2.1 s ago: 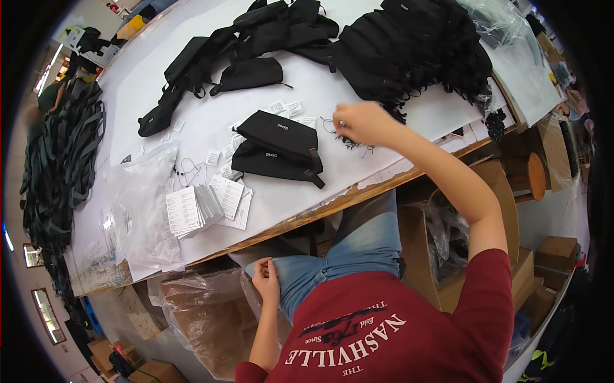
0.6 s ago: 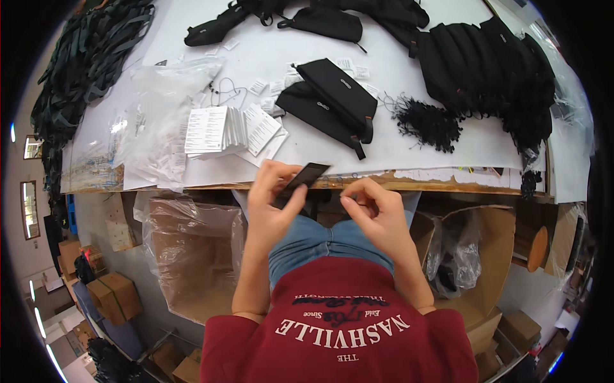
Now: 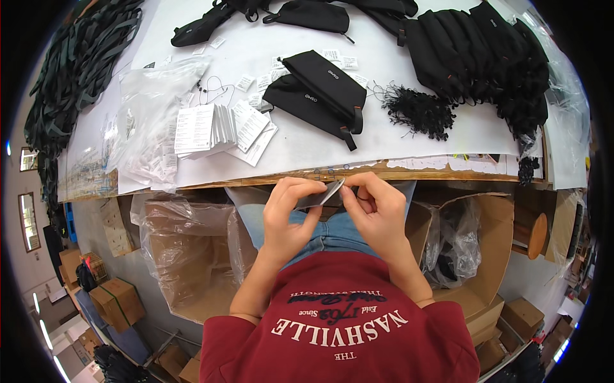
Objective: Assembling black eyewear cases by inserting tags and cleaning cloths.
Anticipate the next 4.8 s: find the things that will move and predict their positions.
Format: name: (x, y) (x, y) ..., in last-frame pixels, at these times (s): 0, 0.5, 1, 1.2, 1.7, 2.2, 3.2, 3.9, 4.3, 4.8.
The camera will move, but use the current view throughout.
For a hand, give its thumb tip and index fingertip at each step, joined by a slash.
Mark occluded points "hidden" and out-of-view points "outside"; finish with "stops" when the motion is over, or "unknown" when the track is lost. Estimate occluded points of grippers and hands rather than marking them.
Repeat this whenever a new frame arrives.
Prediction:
black zippered eyewear case: (327, 82) (327, 82) (327, 82) (327, 82) (361, 118) (351, 134) stops
black and white card tag: (321, 195) (322, 230) (332, 203) (348, 185) (355, 191) (331, 205) (344, 203) stops
thin black tag string: (342, 183) (338, 210) (336, 191) (357, 187) (369, 168) (365, 176) (353, 193) stops
left hand: (319, 202)/(318, 187) (319, 213)/(325, 207) (330, 181)/(329, 180) (353, 144)/(348, 140) (360, 168)/(360, 159) (336, 184)/(337, 180) (343, 198)/(341, 193) (343, 201)/(338, 199) (344, 202)/(341, 197) (348, 204)/(345, 199)
right hand: (344, 190)/(349, 186) (342, 214)/(344, 207) (341, 206)/(342, 205) (359, 193)/(360, 193) (373, 170)/(374, 168) (347, 190)/(348, 182) (363, 193)/(365, 180) (360, 195)/(360, 184) stops

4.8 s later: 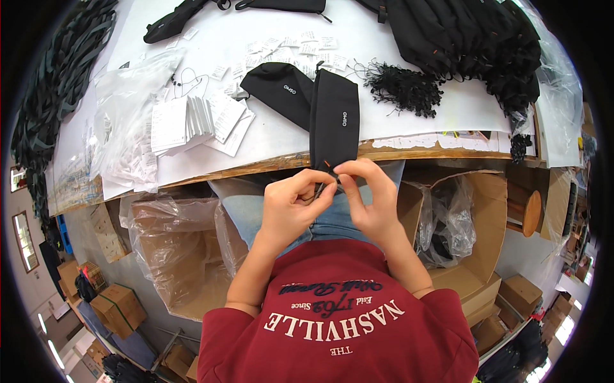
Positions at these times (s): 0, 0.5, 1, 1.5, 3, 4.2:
black zippered eyewear case: (335, 119) (349, 117) (347, 154) (331, 170) (313, 146) (334, 262)
black and white card tag: (331, 191) (378, 216) hidden hidden (328, 188) (387, 158)
thin black tag string: (336, 179) hidden hidden hidden hidden (385, 203)
left hand: (333, 190)/(330, 184) (360, 212)/(363, 204) (328, 175)/(339, 162) (322, 186)/(331, 173) (305, 170)/(296, 168) (318, 267)/(308, 257)
right hand: (345, 175)/(343, 171) (354, 147)/(363, 143) (376, 165)/(378, 161) (358, 177)/(360, 173) (316, 202)/(325, 168) (398, 148)/(386, 168)

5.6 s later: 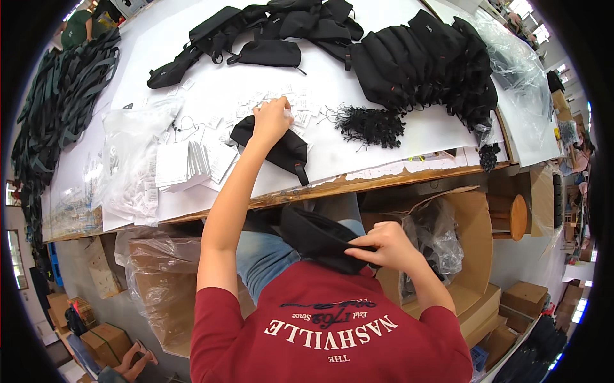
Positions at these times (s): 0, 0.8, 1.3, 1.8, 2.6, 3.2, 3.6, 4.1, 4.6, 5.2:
black zippered eyewear case: (321, 239) (285, 181) (312, 204) (298, 199) (288, 187) (305, 224) (388, 79) (452, 20) (453, 25) (451, 29)
left hand: (291, 118)/(286, 108) (280, 192)/(276, 169) (313, 208)/(317, 193) (301, 194)/(304, 184) (274, 190)/(290, 178) (281, 232)/(283, 216) (270, 241)/(275, 220) (270, 232)/(272, 231) stops
right hand: (349, 253)/(352, 245) (324, 214)/(323, 201) (342, 175)/(332, 164) (323, 197)/(324, 190) (314, 233)/(302, 201) (342, 228)/(333, 211) (420, 103)/(420, 88) (458, 32)/(468, 24) (455, 29)/(464, 28) (461, 37)/(470, 34)

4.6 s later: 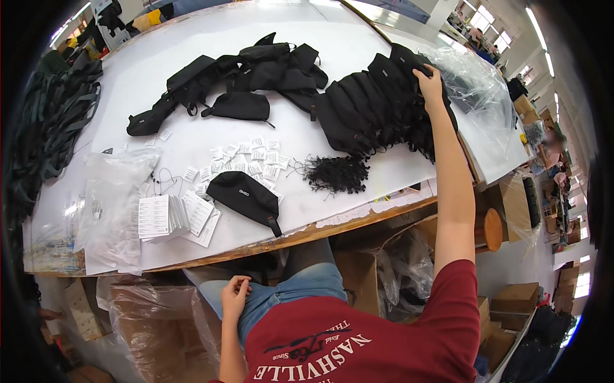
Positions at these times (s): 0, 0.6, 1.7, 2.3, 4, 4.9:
black zippered eyewear case: (410, 62) (408, 67) (354, 84) (386, 75) (381, 75) (381, 75)
thin black tag string: hidden hidden hidden hidden (298, 165) (321, 217)
left hand: (246, 280)/(249, 279) (246, 280)/(248, 278) (246, 279)/(247, 278) (246, 280)/(247, 279) (247, 279)/(248, 277) (175, 207)/(134, 187)
right hand: (412, 67)/(420, 63) (418, 73)/(426, 68) (355, 105)/(356, 92) (391, 82)/(407, 70) (299, 157)/(302, 155) (324, 217)/(326, 219)

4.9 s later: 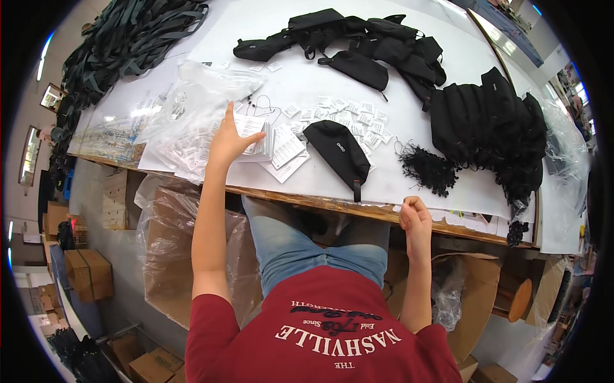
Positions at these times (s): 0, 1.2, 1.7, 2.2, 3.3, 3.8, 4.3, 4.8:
black zippered eyewear case: (337, 151) (337, 151) (337, 151) (337, 151) (344, 179) (342, 180) stops
black and white card tag: (248, 134) (342, 221) (342, 245) (354, 249) (344, 234) (353, 226) (350, 231) (354, 233)
thin black tag string: (403, 202) (356, 210) (351, 236) (352, 231) hidden (355, 220) (354, 226) (354, 227)
left hand: (264, 135)/(228, 102) (341, 220)/(343, 209) (338, 234)/(342, 235) (350, 221)/(348, 222) (342, 220)/(343, 216) (337, 215)/(337, 213) (347, 229)/(347, 226) (348, 232)/(346, 229)
right hand: (405, 204)/(407, 206) (357, 216)/(363, 212) (354, 239)/(358, 232) (357, 240)/(355, 242) (352, 227)/(354, 221) (370, 224)/(371, 221) (361, 228)/(360, 217) (357, 230)/(360, 220)

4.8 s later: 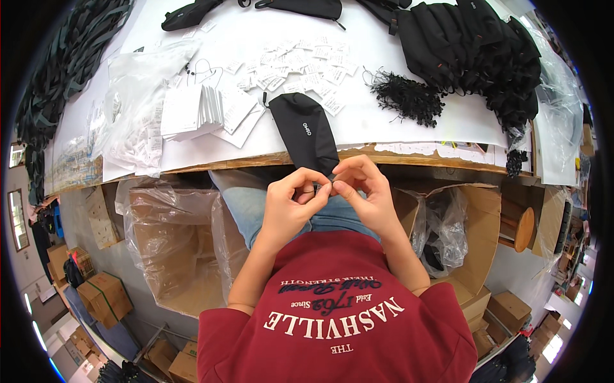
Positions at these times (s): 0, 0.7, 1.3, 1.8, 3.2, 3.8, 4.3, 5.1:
black zippered eyewear case: (304, 133) (304, 136) (316, 154) (316, 186) (309, 179) (317, 219) (318, 218) (323, 206)
black and white card tag: (331, 191) (338, 191) hidden hidden (353, 207) (379, 141) (367, 142) hidden
thin black tag string: (332, 181) hidden hidden hidden hidden (367, 188) (356, 185) hidden
left hand: (326, 188)/(323, 185) (330, 208)/(327, 204) (314, 183)/(317, 162) (306, 197)/(312, 188) (304, 194)/(293, 183) (310, 241)/(319, 230) (309, 239)/(315, 226) (314, 221)/(314, 209)
right hand: (336, 185)/(336, 173) (328, 169)/(327, 158) (338, 169)/(339, 160) (342, 193)/(340, 184) (346, 194)/(348, 177) (387, 144)/(374, 144) (374, 144)/(371, 153) (334, 208)/(341, 204)

